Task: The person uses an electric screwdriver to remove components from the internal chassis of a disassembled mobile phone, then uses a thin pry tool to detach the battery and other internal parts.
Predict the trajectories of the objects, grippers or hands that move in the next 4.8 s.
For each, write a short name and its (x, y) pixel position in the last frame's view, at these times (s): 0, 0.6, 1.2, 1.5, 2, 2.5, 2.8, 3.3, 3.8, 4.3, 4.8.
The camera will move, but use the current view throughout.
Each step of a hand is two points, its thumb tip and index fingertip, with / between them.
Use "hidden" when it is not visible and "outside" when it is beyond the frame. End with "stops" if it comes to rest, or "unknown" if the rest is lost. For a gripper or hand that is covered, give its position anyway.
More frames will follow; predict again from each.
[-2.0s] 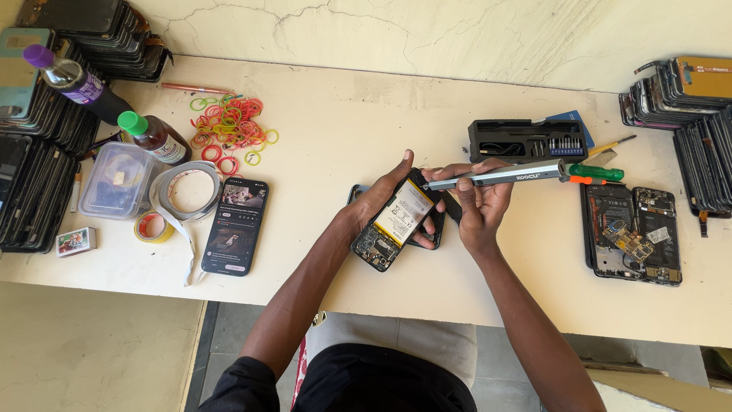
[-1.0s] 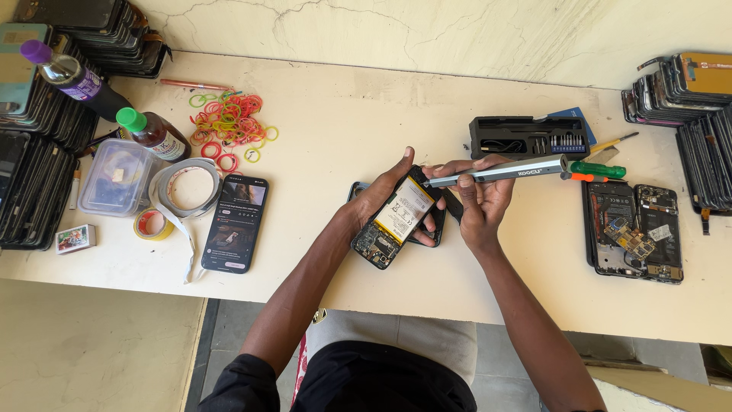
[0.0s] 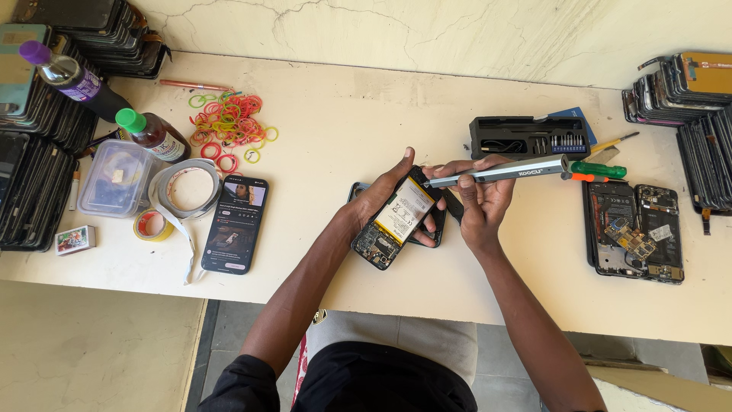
silver electric screwdriver: (494, 173) (495, 173) (513, 137) (490, 191) (475, 189) stops
black-handled pry tool: (452, 205) (452, 205) (452, 205) (452, 205) (458, 210) (488, 161) (491, 172) (453, 202) (450, 214) (440, 214) (445, 217)
small black speaker cover: (426, 182) (426, 183) (423, 175) (422, 173) (421, 167) (418, 163) (413, 162) (416, 167) (414, 167) (412, 164) (411, 161)
left hand: (405, 148)/(437, 184) (405, 149)/(438, 185) (426, 174)/(437, 179) (426, 175)/(441, 172) (426, 178)/(438, 164) (425, 178)/(435, 163) (396, 138)/(428, 157) (397, 142)/(430, 162) (396, 142)/(430, 161) (394, 143)/(423, 163) (403, 142)/(427, 158)
right hand: (465, 176)/(478, 164) (463, 178)/(478, 165) (490, 155)/(493, 138) (467, 200)/(478, 187) (453, 205)/(459, 198) (485, 159)/(495, 148) (466, 172)/(473, 159) (429, 196)/(436, 180) (434, 204)/(435, 195) (430, 203)/(420, 191) (422, 203)/(422, 193)

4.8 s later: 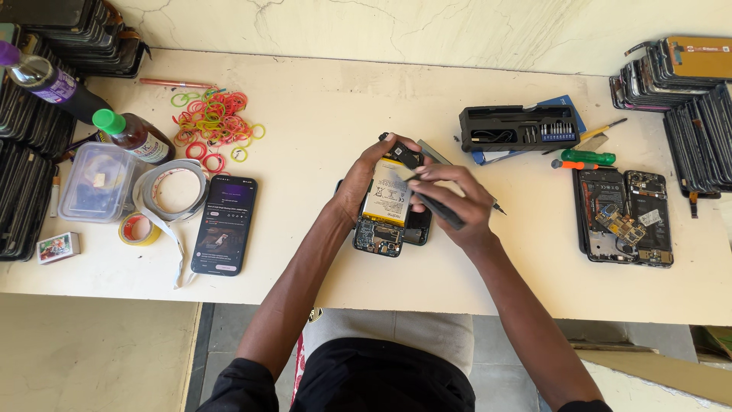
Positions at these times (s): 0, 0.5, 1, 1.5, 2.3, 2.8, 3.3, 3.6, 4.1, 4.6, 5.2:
opened phone chassis with white battery: (385, 201) (383, 198) (389, 211) (379, 200) (376, 199) (375, 198) (364, 189) (370, 192) (396, 205) (396, 205) (384, 197)
silver electric screwdriver: (456, 173) (456, 173) (456, 173) (456, 173) (456, 173) (456, 173) (456, 173) (456, 173) (447, 169) (447, 166) (436, 162)
black-handled pry tool: (435, 204) (445, 174) (434, 182) (434, 182) (434, 182) (434, 182) (434, 182) (434, 182) (434, 182) (434, 182) (422, 184)
small black speaker cover: (400, 152) (396, 151) (411, 168) (467, 158) (441, 171) (453, 159) (414, 188) (407, 215) hidden hidden hidden
small charging circuit board: hidden hidden hidden (399, 156) (395, 154) (396, 154) (381, 141) (387, 147) (412, 160) (411, 159) (394, 151)
left hand: (392, 132)/(417, 148) (388, 134)/(402, 141) (407, 148)/(427, 138) (363, 118)/(418, 135) (368, 121)/(412, 149) (358, 119)/(412, 149) (334, 106)/(389, 132) (343, 110)/(398, 137) (369, 130)/(422, 142) (378, 132)/(421, 146) (368, 129)/(404, 143)
right hand: (413, 194)/(412, 184) (438, 175)/(442, 164) (409, 185)/(419, 161) (458, 166)/(463, 159) (457, 174)/(455, 182) (464, 159)/(471, 159) (422, 196)/(427, 190) (414, 216)/(415, 208) (434, 172)/(444, 160) (446, 157)/(448, 151) (429, 195)/(435, 175)

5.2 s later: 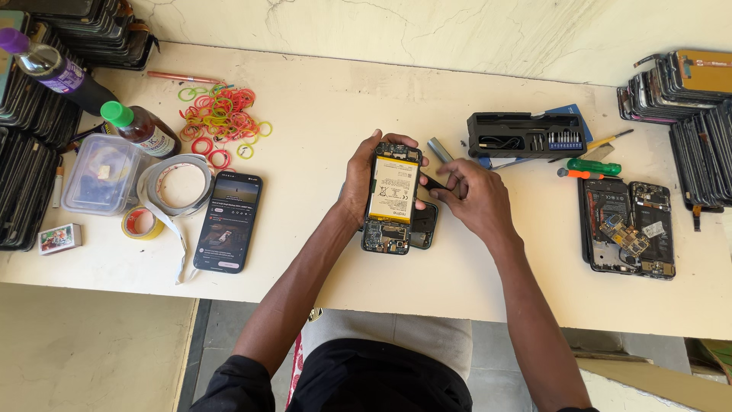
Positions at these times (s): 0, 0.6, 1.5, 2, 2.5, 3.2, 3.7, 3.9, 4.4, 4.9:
opened phone chassis with white battery: (391, 198) (405, 212) stops
black-handled pry tool: (436, 187) (485, 144) (462, 161) (462, 165) (463, 166) (463, 157) (454, 202) (509, 155) (463, 182) hidden
small charging circuit board: (403, 152) (425, 169) (425, 173) (424, 173) (424, 174) (427, 173) (424, 170) (427, 171) stops
left hand: (377, 130)/(413, 145) (401, 143)/(433, 160) (410, 150)/(438, 163) (411, 150)/(439, 162) (411, 151)/(440, 163) (415, 151)/(444, 162) (407, 146)/(439, 155) (403, 143)/(437, 155) (416, 170)/(436, 156) (416, 186)/(435, 154)
right hand: (435, 197)/(442, 178) (492, 150)/(490, 140) (432, 174)/(458, 157) (429, 176)/(442, 165) (430, 177)/(440, 166) (433, 173)/(440, 162) (425, 195)/(435, 190) (470, 158)/(479, 148) (455, 191)/(451, 170) (448, 173)/(452, 156)

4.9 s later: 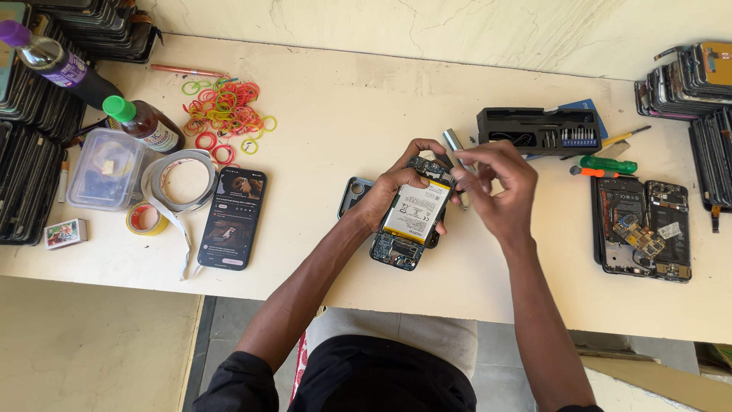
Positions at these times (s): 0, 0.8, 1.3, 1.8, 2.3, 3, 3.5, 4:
opened phone chassis with white battery: (412, 213) (411, 215) (432, 176) (423, 197) (426, 197) (422, 197) (422, 193) (422, 200)
small charging circuit board: (437, 171) (441, 172) (477, 146) (456, 156) (461, 160) (459, 154) (455, 159) (448, 164)
left hand: (422, 184)/(442, 151) (417, 146)/(452, 150) (377, 114)/(439, 138) (422, 152)/(460, 143) (428, 151)/(462, 139) (433, 150)/(461, 140) (442, 169)/(444, 160) (436, 155)/(441, 167)
right hand: (455, 171)/(459, 154) (435, 181)/(443, 162) (488, 155)/(484, 137) (465, 168)/(470, 155) (455, 171)/(468, 153) (467, 170)/(474, 163) (464, 170)/(470, 161) (461, 169)/(465, 164)

